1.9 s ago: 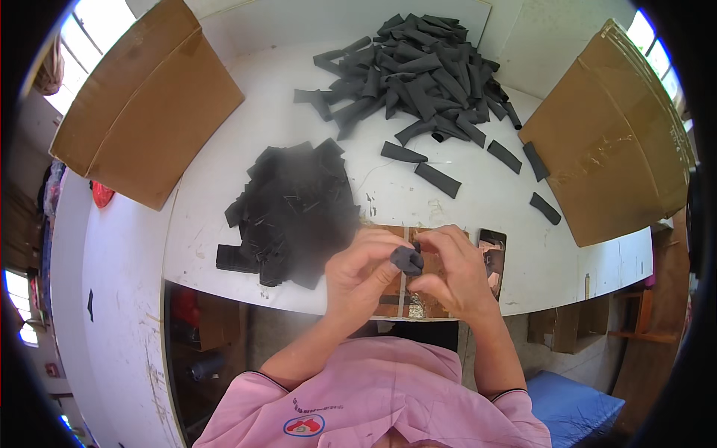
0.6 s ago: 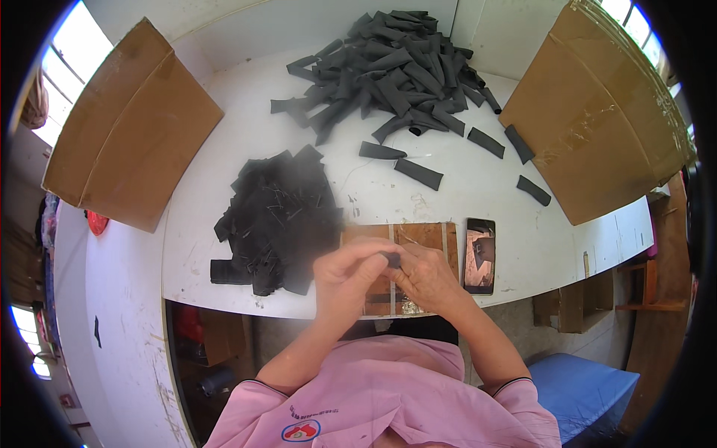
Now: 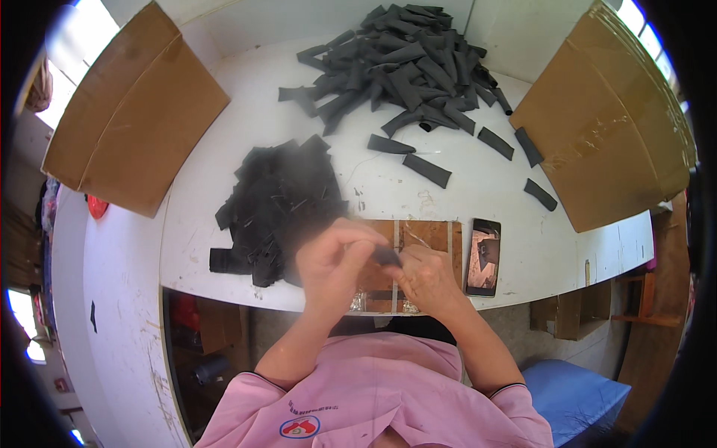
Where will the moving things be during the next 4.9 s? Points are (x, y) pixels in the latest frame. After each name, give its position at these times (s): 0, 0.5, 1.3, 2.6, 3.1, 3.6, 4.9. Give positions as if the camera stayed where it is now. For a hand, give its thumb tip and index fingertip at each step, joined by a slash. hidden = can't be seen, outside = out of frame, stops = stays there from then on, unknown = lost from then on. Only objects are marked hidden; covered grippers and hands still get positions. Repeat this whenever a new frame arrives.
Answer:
dark gray fabric sleeve: (385, 256) (398, 253) hidden (510, 145) stops
dark gray fabric sleeve: hidden hidden hidden (354, 304) (355, 276) (350, 266) (405, 301)
left hand: (373, 242)/(375, 242) (356, 234)/(366, 237) (298, 239)/(281, 223) (330, 291)/(341, 287) (351, 294)/(349, 291) (349, 290)/(346, 281) (386, 287)/(394, 273)
right hand: (382, 273)/(397, 271) (392, 267)/(402, 265) (459, 234)/(440, 243) (361, 287)/(361, 294) (352, 294)/(359, 281) (369, 288)/(372, 281) (416, 286)/(422, 293)

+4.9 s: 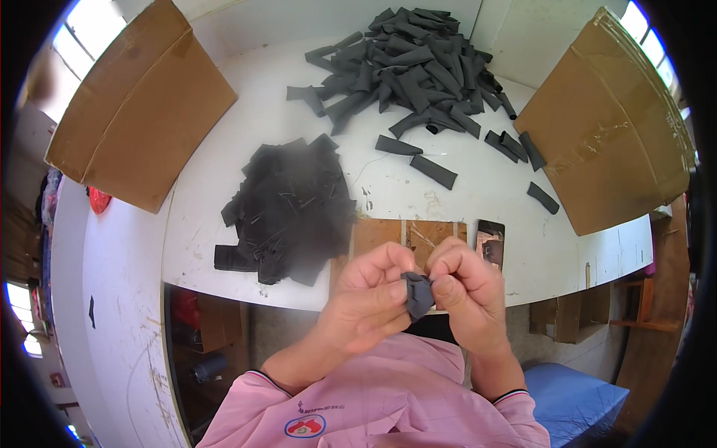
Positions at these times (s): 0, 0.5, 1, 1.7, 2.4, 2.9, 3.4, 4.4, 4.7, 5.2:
dark gray fabric sleeve: (418, 295) (387, 250) (426, 283) (423, 252) (382, 260) (417, 264) (421, 263) (474, 226) (579, 165) (540, 199)
left hand: (401, 281)/(407, 267) (365, 237)/(385, 223) (404, 282)/(413, 254) (390, 233)/(403, 223) (387, 257)/(386, 250) (429, 269)/(430, 262) (431, 263)/(424, 257) (351, 244)/(353, 229) (223, 226)/(213, 220) (240, 189)/(257, 203)
right hand: (429, 280)/(434, 287) (410, 233)/(408, 250) (417, 271)/(432, 268) (419, 238)/(422, 251) (404, 270)/(417, 253) (407, 266)/(404, 256) (401, 272)/(401, 266) (424, 259)/(432, 253) (426, 286)/(435, 242) (271, 222)/(300, 188)

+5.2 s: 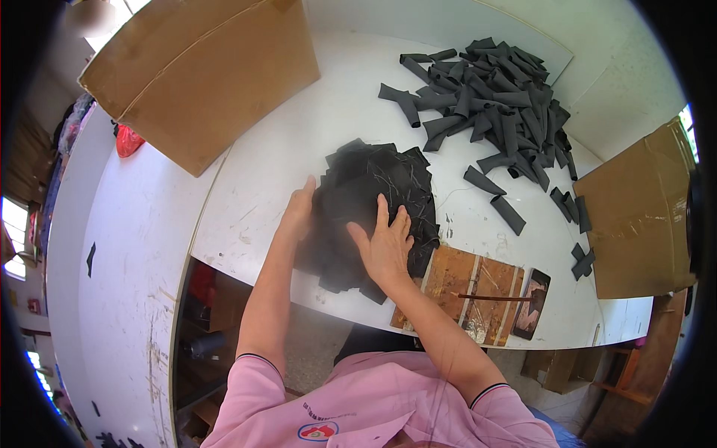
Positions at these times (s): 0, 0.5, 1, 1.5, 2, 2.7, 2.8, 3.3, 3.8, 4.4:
pile of flat black fabric pieces: (367, 216) (366, 202) (387, 209) (403, 223) (409, 224) (406, 219) (411, 222) stops
flat black fabric piece: hidden hidden hidden (467, 208) (502, 245) stops
left hand: (310, 178)/(321, 196) (331, 176)/(359, 175) (418, 192)/(393, 184) (431, 202)/(413, 186) (396, 224)/(401, 206) (441, 257)/(441, 225) (417, 252)/(421, 227) (348, 274)/(355, 260) (351, 278)/(359, 265) (353, 270)/(356, 264)
right hand: (349, 227)/(386, 198) (349, 216)/(391, 192) (403, 230)/(386, 214) (442, 250)/(421, 240) (461, 276)/(438, 272) (445, 295)/(442, 286) (443, 301)/(444, 289) (432, 316)/(430, 309) (414, 312)/(411, 309) (419, 315)/(415, 311)

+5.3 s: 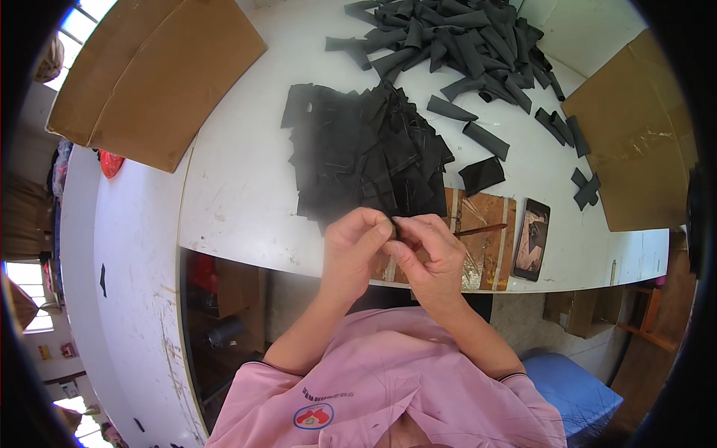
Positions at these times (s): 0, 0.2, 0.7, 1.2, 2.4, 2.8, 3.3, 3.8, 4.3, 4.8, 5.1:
dark gray fabric sleeve: (393, 228) (395, 229) (414, 230) (411, 254) (420, 248) (399, 259) (414, 261) (433, 285) (461, 246) (453, 225) (441, 219)
left hand: (386, 228)/(388, 227) (382, 232)/(384, 223) (385, 244)/(381, 231) (394, 249)/(396, 244) (389, 256)/(394, 252) (392, 260)/(393, 258) (411, 270)/(407, 253) (432, 295)/(443, 268) (471, 250)/(477, 223) (461, 216)/(469, 184) (459, 227)/(458, 219)
right hand: (389, 245)/(400, 223) (403, 240)/(406, 228) (393, 255)/(405, 254) (415, 265)/(422, 259) (415, 273)/(418, 262) (401, 283)/(413, 263) (427, 266)/(428, 260) (444, 256)/(440, 263) (499, 236)/(500, 241) (468, 207)/(462, 217) (465, 241)/(484, 231)

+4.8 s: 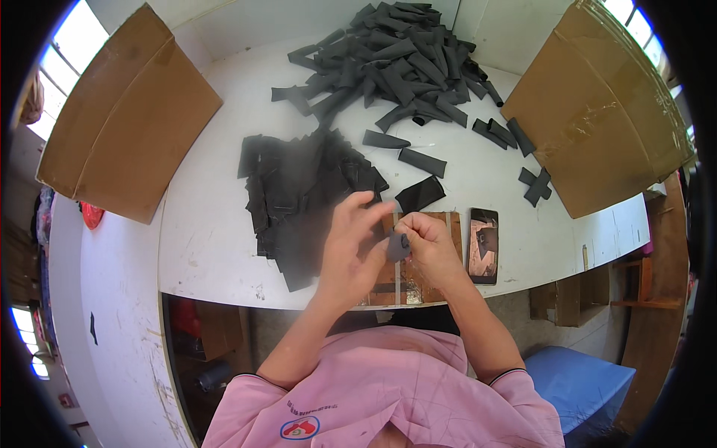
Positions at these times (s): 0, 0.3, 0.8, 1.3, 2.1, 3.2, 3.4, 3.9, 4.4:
dark gray fabric sleeve: (398, 246) (380, 242) (403, 250) (404, 251) (373, 249) (482, 146) stops
dark gray fabric sleeve: hidden hidden hidden hidden hidden hidden (349, 252) (378, 309) (384, 316)
left hand: (386, 236)/(386, 206) (377, 246)/(377, 239) (419, 263)/(418, 254) (414, 256)/(413, 248) (354, 236)/(366, 236) (349, 226)/(345, 222) (337, 239)/(332, 234) (368, 309)/(362, 307) (366, 298)/(368, 294)
right hand: (397, 227)/(395, 237) (390, 258)/(407, 246) (398, 261)/(401, 252) (401, 259)/(401, 253) (383, 262)/(401, 260) (424, 259)/(412, 272) (398, 278)/(399, 279) (382, 314)/(387, 305) (387, 305)/(391, 302)

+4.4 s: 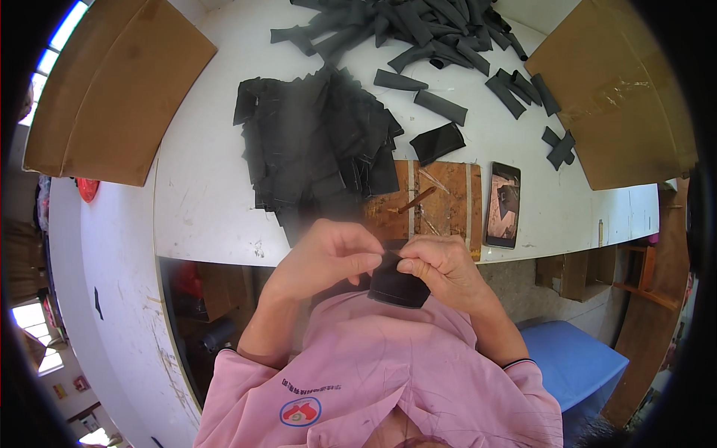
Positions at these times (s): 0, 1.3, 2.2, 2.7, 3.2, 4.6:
dark gray fabric sleeve: (398, 280) (402, 240) (417, 248) (416, 233) (384, 349) (428, 195)
left hand: (379, 259)/(381, 254) (393, 246)/(391, 225) (415, 292)/(421, 255) (408, 248)/(400, 234) (320, 352)/(447, 247) (391, 187)/(427, 152)
right hand: (402, 267)/(406, 263) (406, 242)/(406, 237) (418, 248)/(414, 252) (428, 237)/(435, 235) (417, 316)/(433, 306) (440, 166)/(436, 182)

